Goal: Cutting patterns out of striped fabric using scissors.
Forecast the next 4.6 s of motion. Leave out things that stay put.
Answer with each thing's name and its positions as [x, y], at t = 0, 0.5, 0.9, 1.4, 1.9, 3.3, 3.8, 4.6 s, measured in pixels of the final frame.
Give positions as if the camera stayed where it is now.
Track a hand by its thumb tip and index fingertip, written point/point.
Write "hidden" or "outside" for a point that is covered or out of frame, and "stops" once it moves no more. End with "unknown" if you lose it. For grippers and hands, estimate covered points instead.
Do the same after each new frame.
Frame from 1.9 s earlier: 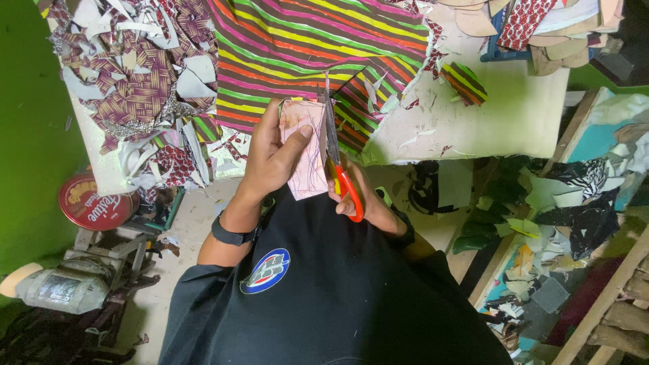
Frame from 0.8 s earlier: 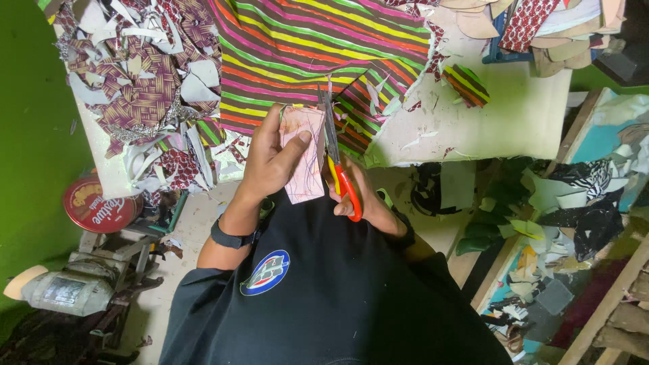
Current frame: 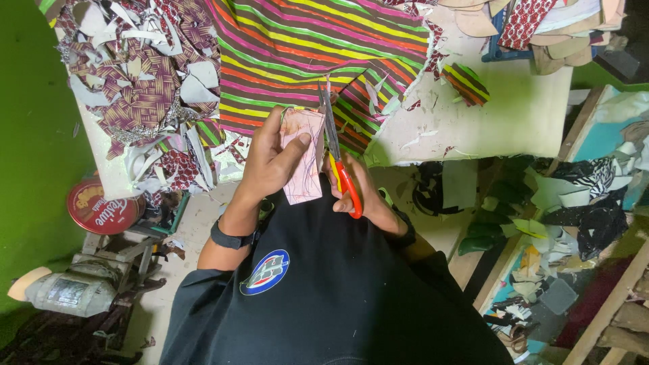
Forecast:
scissors with orange and yellow handles: [336, 157] [349, 150] [344, 161] [336, 164] stops
pink paper pattern template: [303, 155] [305, 153] [298, 130] stops
small striped fabric cutout: [301, 108] [304, 106] [289, 78] [291, 76] [288, 74] [285, 74] [287, 75] [280, 75]
left hand: [306, 137]/[302, 124] [309, 135]/[309, 114] [300, 110]/[294, 84] [298, 102]/[288, 92] [294, 103]/[285, 96] [293, 102]/[280, 105] [291, 101]/[280, 98] [294, 108]/[281, 78]
right hand: [334, 209]/[330, 169] [342, 200]/[333, 163] [350, 216]/[331, 175] [335, 218]/[326, 178] [335, 214]/[330, 179] stops

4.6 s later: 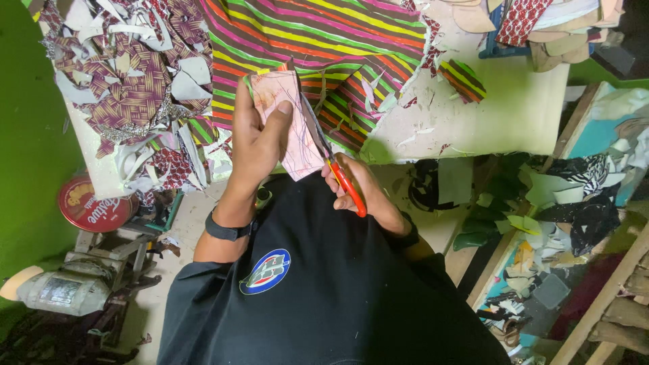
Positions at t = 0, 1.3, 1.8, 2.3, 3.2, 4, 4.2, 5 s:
scissors with orange and yellow handles: [331, 159] [349, 146] [357, 148] stops
pink paper pattern template: [289, 125] [304, 112] [313, 110] [316, 110] [320, 116] stops
small striped fabric cutout: [272, 70] [287, 58] [299, 56] [306, 56] [309, 63] stops
left hand: [287, 104]/[274, 73] [313, 106]/[306, 84] [320, 102]/[313, 82] [324, 103]/[319, 81] [327, 109]/[324, 88] stops
right hand: [335, 210]/[326, 175] [357, 152]/[341, 163] [375, 195]/[346, 163] [373, 200]/[349, 163] [374, 204]/[356, 171] [366, 203]/[355, 172] [367, 205]/[356, 170] [375, 204]/[351, 169]

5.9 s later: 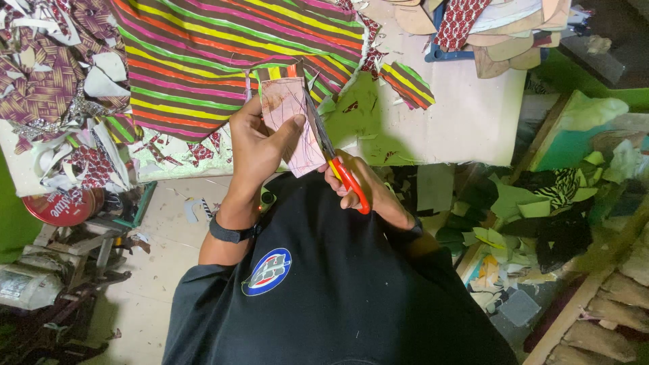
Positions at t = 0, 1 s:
scissors with orange and yellow handles: [332, 157] [366, 141]
pink paper pattern template: [293, 127] [305, 108]
small striped fabric cutout: [280, 73] [342, 82]
left hand: [299, 118]/[296, 98] [290, 102]/[290, 98]
right hand: [348, 207]/[325, 171] [373, 184]/[355, 153]

